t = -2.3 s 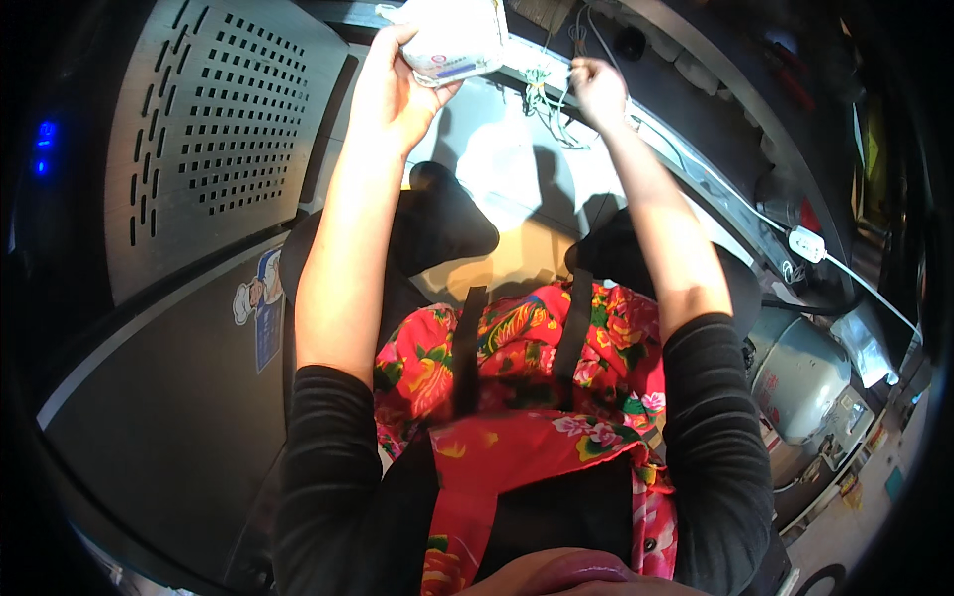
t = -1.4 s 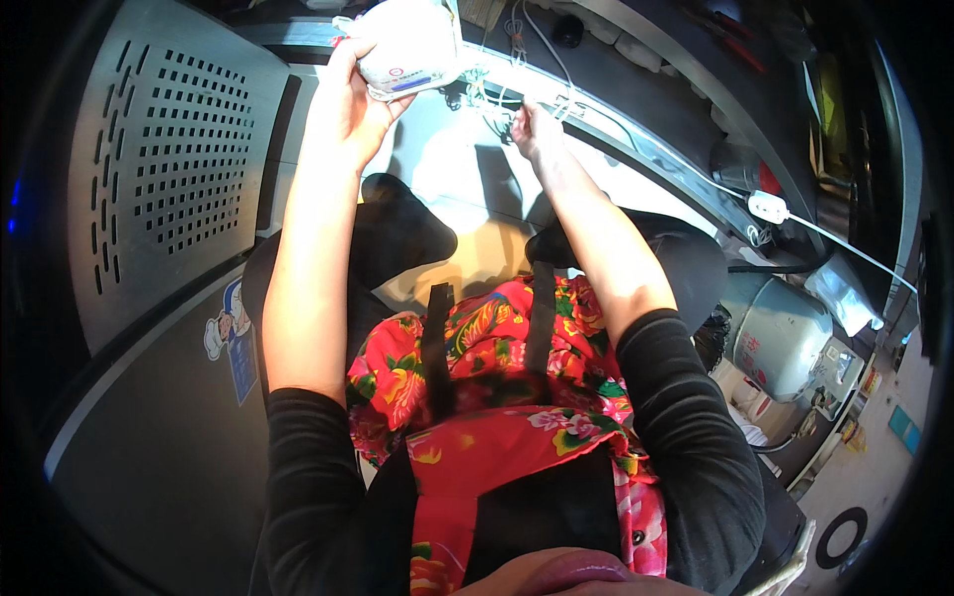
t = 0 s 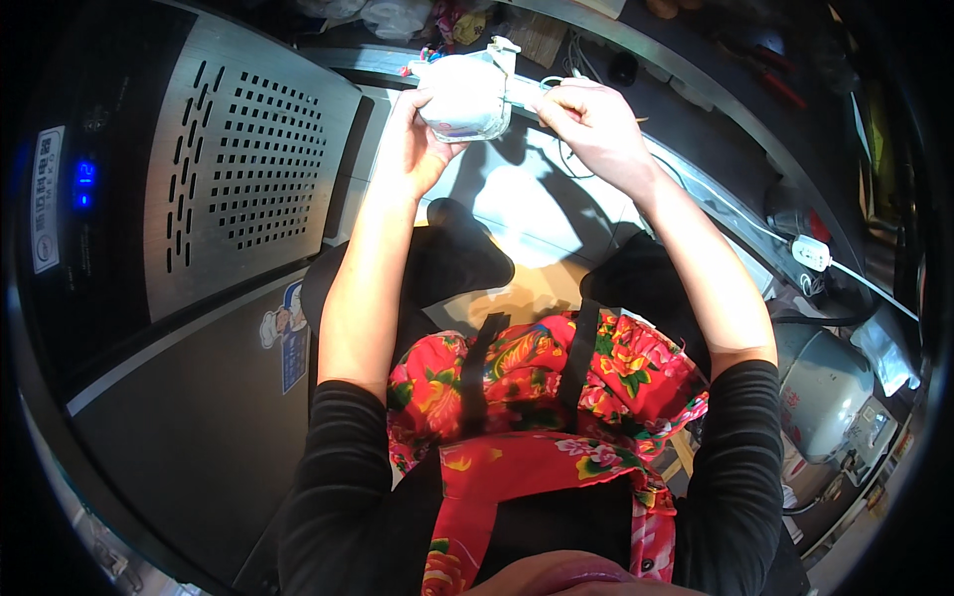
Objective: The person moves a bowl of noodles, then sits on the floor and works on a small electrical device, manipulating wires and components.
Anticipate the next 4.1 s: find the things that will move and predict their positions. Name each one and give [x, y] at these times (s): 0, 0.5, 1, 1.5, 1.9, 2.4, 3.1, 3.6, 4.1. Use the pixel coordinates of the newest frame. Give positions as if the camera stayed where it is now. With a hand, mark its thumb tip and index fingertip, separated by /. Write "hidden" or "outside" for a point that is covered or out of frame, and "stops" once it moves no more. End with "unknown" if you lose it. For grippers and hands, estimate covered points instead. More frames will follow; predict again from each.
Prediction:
tangled white charging cable: [569, 137] [570, 140] [570, 144] [572, 142] [570, 142] [579, 153] stops
left hand: [424, 88]/[450, 82] [425, 89]/[443, 82] [427, 90]/[443, 85] [443, 95]/[450, 74] [435, 92]/[441, 73] [449, 98]/[445, 65] [454, 101]/[443, 66] [456, 103]/[447, 64] [463, 105]/[442, 67]
right hand: [540, 104]/[553, 125] [543, 104]/[542, 110] [545, 106]/[546, 103] [542, 120]/[543, 109] [543, 117]/[548, 113] [546, 111]/[548, 136] stops

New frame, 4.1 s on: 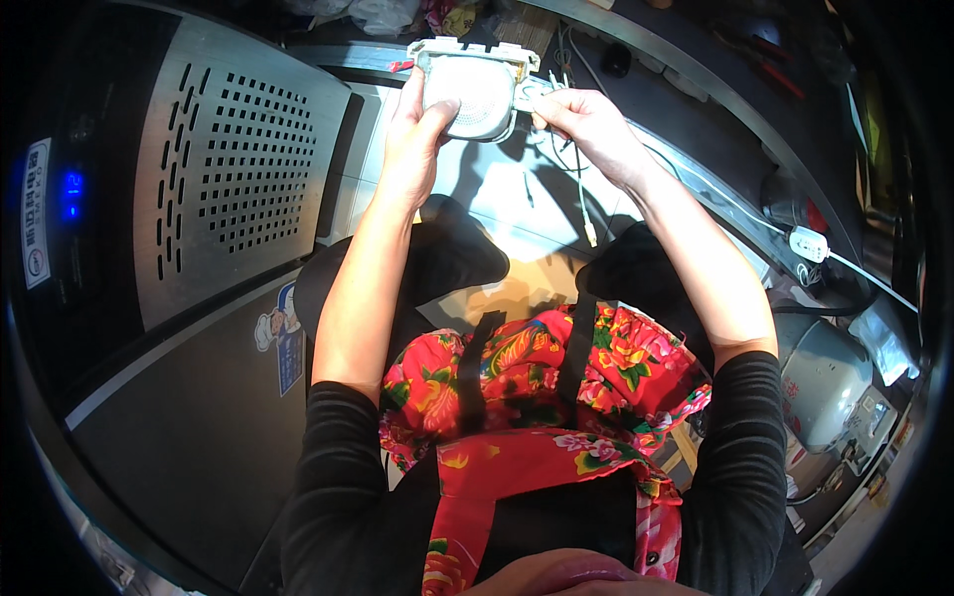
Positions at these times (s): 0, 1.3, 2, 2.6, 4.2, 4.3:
left hand: [453, 100]/[431, 62] [452, 102]/[452, 71] [454, 105]/[438, 66] [457, 104]/[440, 64] [468, 102]/[455, 64] [468, 102]/[452, 62]

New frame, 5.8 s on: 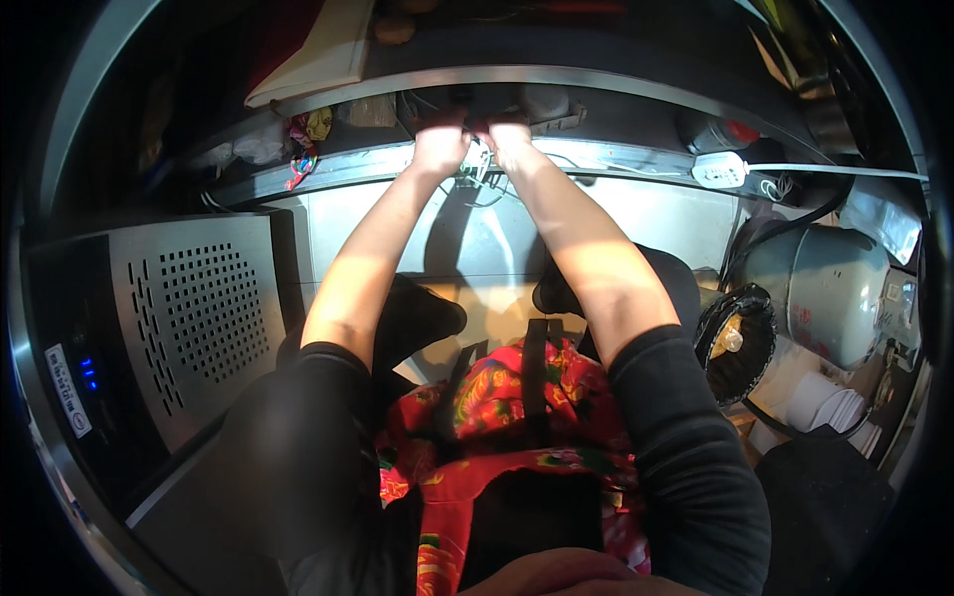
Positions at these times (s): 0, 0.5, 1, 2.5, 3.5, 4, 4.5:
tangled white charging cable: [477, 164] [445, 165] [443, 167] [454, 191] [400, 231] stops
left hand: [471, 131]/[465, 113] [511, 127]/[504, 122] [508, 117]/[508, 116] [443, 169]/[438, 162] [440, 177]/[450, 161] [446, 193]/[470, 187] [453, 247]/[469, 210]
right hand: [476, 111]/[471, 104] [538, 98]/[554, 87] [541, 97]/[557, 76] [511, 189]/[521, 177] [447, 3]/outside [430, 206]/[432, 202] [445, 237]/[428, 199]

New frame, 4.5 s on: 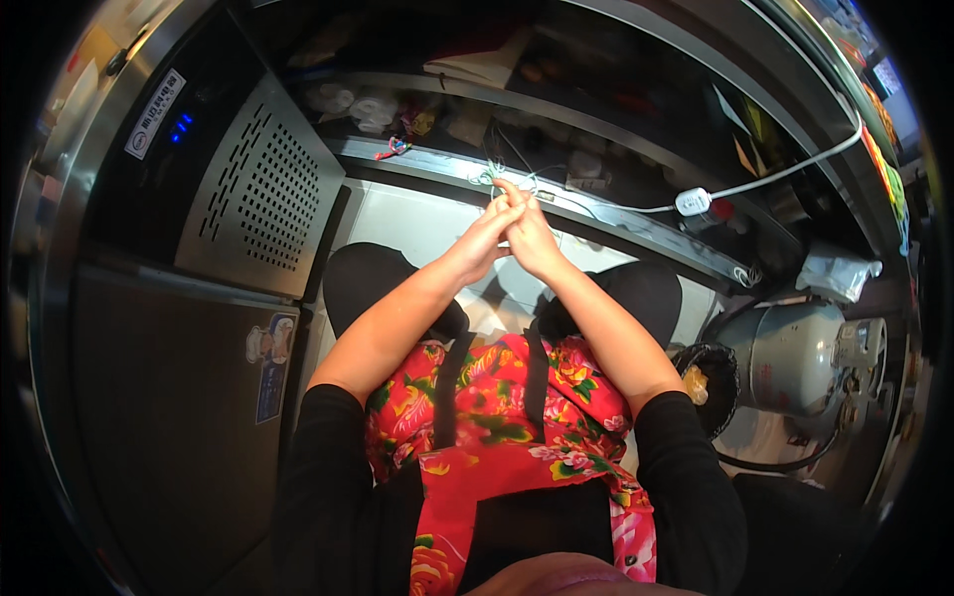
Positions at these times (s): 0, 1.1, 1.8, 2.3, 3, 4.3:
tangled white charging cable: [501, 176] [501, 176] [506, 180] [471, 191] [495, 181] [495, 181]
left hand: [519, 201]/[526, 198] [504, 230]/[497, 221] [547, 281]/[552, 280] [541, 278]/[543, 256] [410, 293]/[417, 273] [465, 318]/[473, 298]
right hand: [506, 206]/[500, 183] [503, 219]/[495, 214] [541, 162]/[533, 161] [478, 173]/[478, 170] [512, 126]/[521, 121] [487, 116]/[481, 94]

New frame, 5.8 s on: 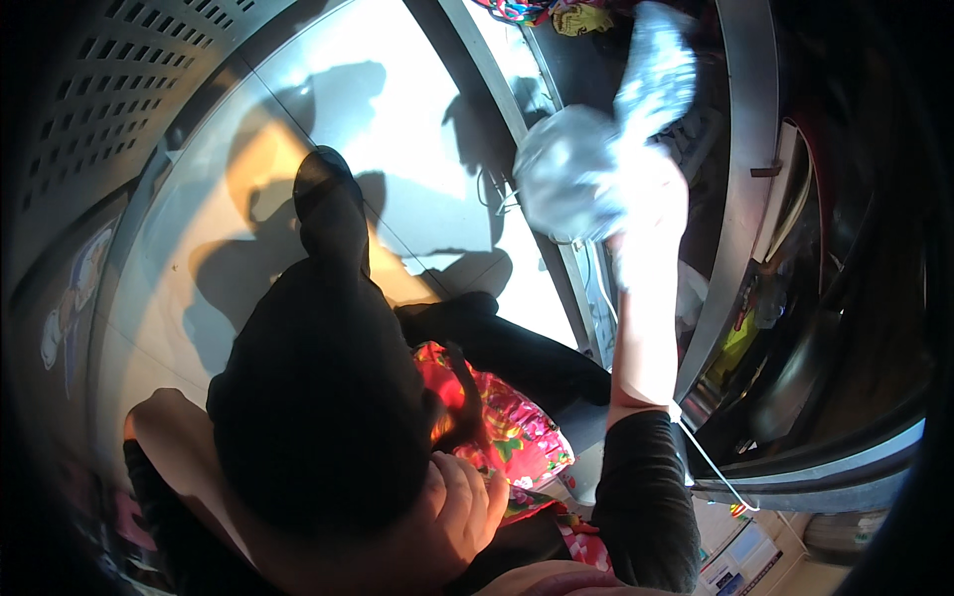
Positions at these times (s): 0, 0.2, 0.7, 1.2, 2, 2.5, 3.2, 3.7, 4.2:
crumpled clear plastic bag: [596, 153] [526, 282] [525, 526] [531, 328] hidden hidden hidden hidden hidden
left hand: [484, 502]/[494, 474] [503, 527]/[525, 486] [502, 507]/[564, 477] [494, 365]/[505, 329] [508, 301]/[538, 264] [571, 380]/[601, 347] [558, 275]/[534, 260] [494, 313]/[548, 305] [518, 307]/[530, 298]
right hand: [636, 168]/[621, 153] [582, 259]/[548, 269] [510, 556]/[563, 518] [474, 322]/[468, 296] outside [588, 292]/[568, 243] [511, 354]/[499, 332] [498, 359]/[483, 346] [751, 291]/[751, 286]

